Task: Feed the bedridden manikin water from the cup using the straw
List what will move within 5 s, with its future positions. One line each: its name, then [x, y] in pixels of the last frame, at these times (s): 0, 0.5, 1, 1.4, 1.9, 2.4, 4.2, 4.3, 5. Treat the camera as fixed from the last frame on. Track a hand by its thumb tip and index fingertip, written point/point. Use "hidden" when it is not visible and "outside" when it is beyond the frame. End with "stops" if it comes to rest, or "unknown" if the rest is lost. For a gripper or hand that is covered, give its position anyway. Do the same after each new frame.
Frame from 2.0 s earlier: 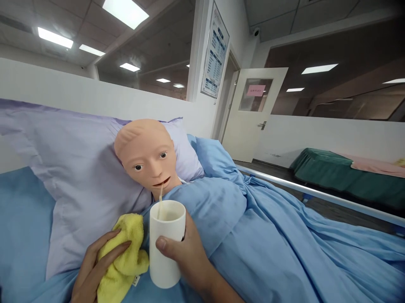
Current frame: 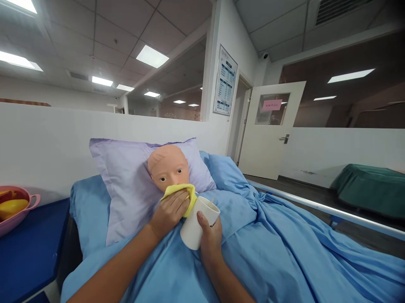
white cup with straw: [198, 223] [197, 225] [198, 223] [199, 223] [198, 222] [198, 225] [139, 234] [96, 240] [25, 241]
yellow cloth: [180, 197] [181, 199] [176, 207] [186, 192] [177, 207] [185, 192] outside outside outside
left hand: [186, 205]/[193, 199] [182, 206]/[192, 200] [181, 214]/[189, 207] [190, 202]/[198, 196] [180, 212]/[189, 206] [190, 199]/[198, 193] outside outside outside
right hand: [198, 210]/[203, 206] [196, 210]/[201, 203] [198, 210]/[202, 205] [199, 209]/[203, 202] [197, 210]/[201, 205] [197, 209]/[202, 204] [139, 222]/[151, 217] [60, 244]/[90, 225] outside/[32, 226]

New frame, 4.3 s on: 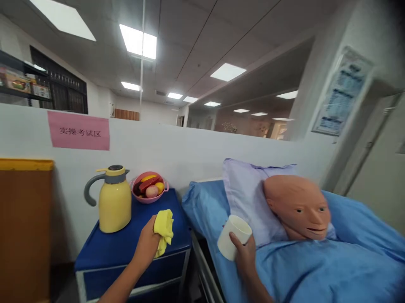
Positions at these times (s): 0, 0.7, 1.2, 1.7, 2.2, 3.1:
white cup with straw: [234, 237] [172, 212] [173, 206] stops
yellow cloth: [163, 230] [151, 216] [153, 213] [152, 215] [153, 217] [149, 221]
left hand: [160, 234]/[166, 220] [143, 222]/[151, 213] [146, 218]/[150, 212] [147, 219]/[149, 213] [149, 221]/[147, 209] outside
right hand: [221, 230]/[226, 223] [164, 208]/[175, 204] [165, 203]/[177, 199] [165, 205]/[177, 200] [169, 211]/[174, 207] outside

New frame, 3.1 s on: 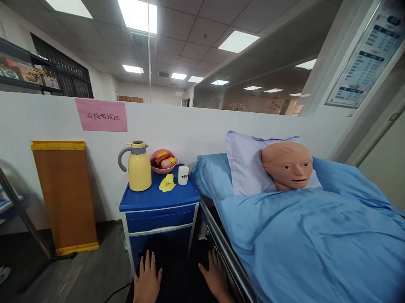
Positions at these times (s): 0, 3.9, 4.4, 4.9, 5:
white cup with straw: [183, 175] hidden [229, 252] [231, 253] [233, 257]
left hand: [157, 269]/[153, 254] [129, 141]/[129, 153] [134, 128]/[126, 142] unknown

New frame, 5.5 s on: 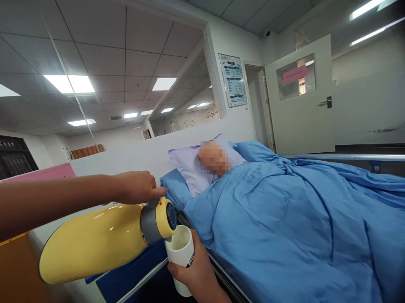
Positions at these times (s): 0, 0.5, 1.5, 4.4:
white cup with straw: [181, 259] [176, 268] [170, 280] hidden
yellow thermos jug: [104, 240] [109, 240] [123, 257] [96, 213]
left hand: [161, 193]/[155, 197] [165, 205]/[157, 209] [173, 222]/[160, 226] [82, 198]/[83, 212]
right hand: [173, 266]/[176, 235] [166, 274]/[170, 242] [161, 286]/[166, 258] unknown

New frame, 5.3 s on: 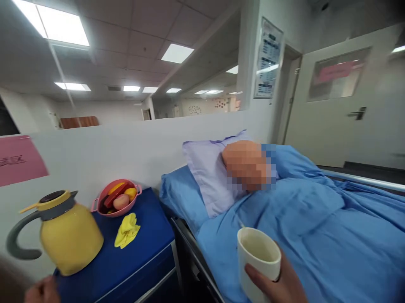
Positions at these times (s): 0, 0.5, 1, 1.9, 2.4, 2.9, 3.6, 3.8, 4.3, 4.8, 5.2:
white cup with straw: [259, 265] outside [311, 204] [291, 201] [291, 202] [289, 203] [291, 205] stops
yellow cloth: [127, 231] hidden hidden [241, 197] [242, 202] stops
right hand: [246, 259]/[250, 241] outside [302, 190]/[300, 188] [287, 194]/[282, 187] [288, 198]/[279, 191] [284, 198]/[276, 188] [284, 199]/[277, 194] [284, 201]/[275, 196] [289, 195]/[278, 193] [288, 197]/[278, 195] [287, 200]/[278, 197]

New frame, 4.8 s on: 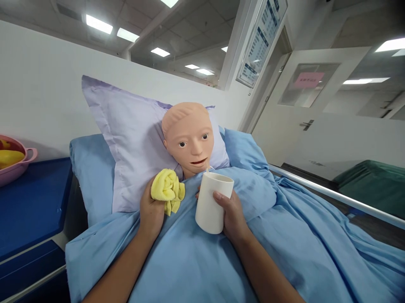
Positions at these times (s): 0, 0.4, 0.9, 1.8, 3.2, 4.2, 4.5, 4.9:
white cup with straw: [213, 203] [211, 205] [212, 206] [211, 206] [210, 206] [229, 202] stops
yellow cloth: [168, 189] [167, 190] [168, 190] [169, 190] [169, 190] [208, 163] [201, 172] [209, 166]
left hand: [168, 191]/[162, 174] [167, 192]/[163, 174] [167, 192]/[163, 174] [167, 192]/[165, 176] [167, 194]/[164, 176] [218, 174]/[233, 169] [206, 183]/[216, 179] [216, 176]/[225, 174]
right hand: [211, 191]/[206, 186] [209, 196]/[205, 189] [209, 195]/[204, 185] [210, 196]/[205, 185] [205, 198]/[202, 184] [235, 191]/[233, 181] [232, 189]/[231, 182] [231, 190]/[230, 181]

